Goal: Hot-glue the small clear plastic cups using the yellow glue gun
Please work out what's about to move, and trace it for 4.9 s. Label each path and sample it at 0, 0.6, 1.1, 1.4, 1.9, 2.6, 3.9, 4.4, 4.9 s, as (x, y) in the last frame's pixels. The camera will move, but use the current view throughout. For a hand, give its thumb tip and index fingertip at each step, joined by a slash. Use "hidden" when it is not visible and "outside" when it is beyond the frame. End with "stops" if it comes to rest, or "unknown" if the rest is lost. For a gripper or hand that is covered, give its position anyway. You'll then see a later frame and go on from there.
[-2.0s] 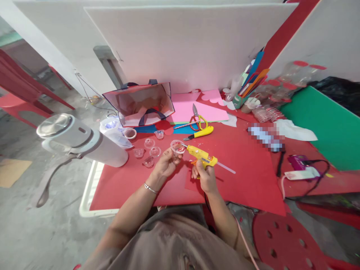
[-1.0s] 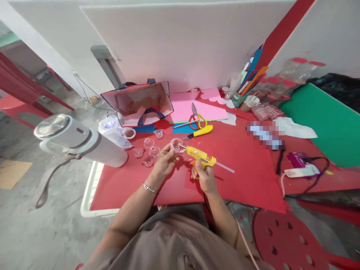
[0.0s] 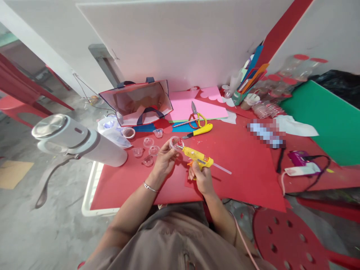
yellow glue gun: (197, 157) (199, 155) (198, 155) (196, 158) (200, 155) (197, 158) (202, 167) stops
small clear plastic cup: (175, 144) (176, 145) (175, 145) (176, 144) (177, 147) (176, 145) (181, 150) (184, 151) (184, 151)
left hand: (176, 149)/(172, 141) (172, 149)/(175, 145) (174, 148)/(175, 143) (175, 149)/(171, 140) (174, 152)/(176, 144) (175, 149)/(173, 142) (179, 156)/(180, 147) (183, 157)/(180, 146) (180, 156)/(182, 148)
right hand: (193, 162)/(192, 173) (195, 160)/(194, 169) (194, 161)/(193, 171) (192, 163)/(190, 174) (196, 160)/(195, 169) (194, 163)/(193, 174) (198, 171)/(194, 183) stops

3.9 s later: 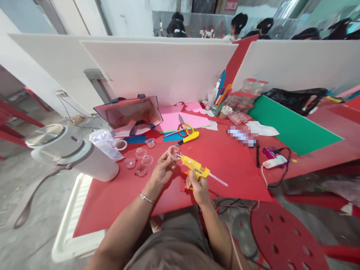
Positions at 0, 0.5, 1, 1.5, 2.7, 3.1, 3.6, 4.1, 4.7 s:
yellow glue gun: (195, 167) (196, 167) (197, 166) (195, 169) (203, 151) (193, 154) (197, 151) stops
small clear plastic cup: (174, 153) (177, 154) (176, 154) (177, 153) (177, 152) (160, 145) (174, 151) (180, 151) (180, 153)
left hand: (173, 158)/(173, 151) (176, 159)/(173, 150) (174, 159)/(175, 153) (177, 158)/(173, 151) (175, 156)/(174, 152) (159, 146)/(158, 143) (172, 154)/(172, 149) (177, 157)/(176, 152) (181, 159)/(178, 153)
right hand: (191, 171)/(189, 184) (192, 172)/(191, 186) (193, 172)/(191, 184) (191, 174)/(189, 187) (195, 155)/(196, 157) (187, 158)/(191, 160) (182, 165)/(185, 145) (177, 158)/(178, 142) (181, 157)/(181, 140)

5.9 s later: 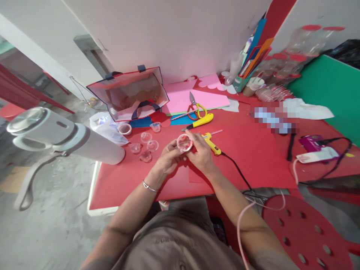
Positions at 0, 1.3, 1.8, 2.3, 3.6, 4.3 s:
left hand: (186, 149)/(186, 142) (178, 142)/(176, 141) (184, 142)/(185, 145) (184, 143)/(182, 142) (188, 147)/(184, 144) (179, 141)/(177, 143)
right hand: (184, 145)/(184, 129) (181, 147)/(186, 129) (186, 144)/(189, 129) (181, 149)/(189, 127) (183, 146)/(190, 127) (187, 142)/(198, 120)

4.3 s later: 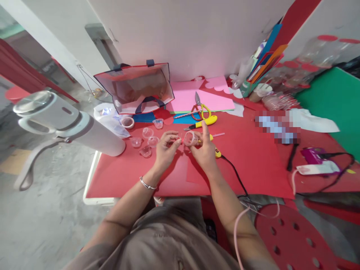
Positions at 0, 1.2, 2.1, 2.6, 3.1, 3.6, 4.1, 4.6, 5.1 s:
small clear plastic cup: (191, 139) (185, 142) (188, 138) (188, 137) (189, 134) (196, 129) (193, 131) (182, 129) (184, 129)
left hand: (181, 139)/(179, 141) (173, 136)/(173, 137) (169, 132)/(169, 131) (178, 137)/(176, 135) (174, 138)/(175, 129) (184, 132)/(177, 129) (179, 134)/(177, 133) (169, 127)/(169, 132) (182, 128)/(185, 131)
right hand: (188, 141)/(202, 121) (181, 147)/(194, 123) (185, 143)/(189, 131) (191, 139)/(192, 133) (192, 135)/(192, 130) (202, 126)/(199, 124) (198, 130)/(196, 126) (188, 130)/(188, 125) (189, 133)/(188, 125)

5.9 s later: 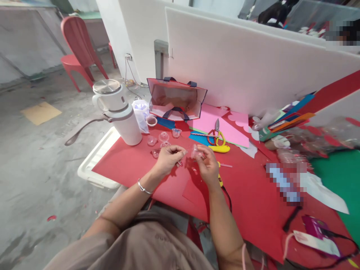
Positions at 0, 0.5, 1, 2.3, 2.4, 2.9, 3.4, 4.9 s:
left hand: (188, 151)/(185, 154) (194, 157)/(194, 159) (189, 156)/(188, 158) (193, 156)/(193, 153) (191, 155)/(192, 152) (190, 153)/(191, 153) (191, 152)/(190, 151) (187, 148)/(187, 146)

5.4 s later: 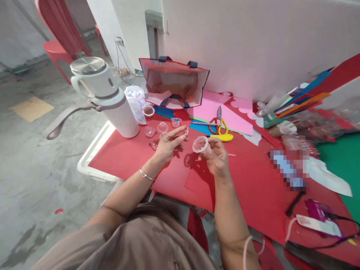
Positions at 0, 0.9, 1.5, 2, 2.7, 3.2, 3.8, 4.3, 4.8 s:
small clear plastic cup: (201, 146) (181, 156) (183, 158) (181, 161) (183, 150) stops
left hand: (186, 137)/(185, 128) (171, 127)/(166, 123) (177, 138)/(175, 132) (176, 140)/(174, 135) (175, 133)/(177, 137) (177, 133)/(177, 133) (171, 132)/(173, 128) (174, 136)/(176, 131) (182, 147)/(185, 139)
right hand: (206, 149)/(207, 141) (181, 159)/(185, 158) (181, 158)/(180, 153) (179, 160)/(186, 140) (187, 153)/(187, 143) (190, 152)/(193, 142) (194, 149)/(199, 139) (194, 149)/(199, 138) (190, 151)/(193, 140)

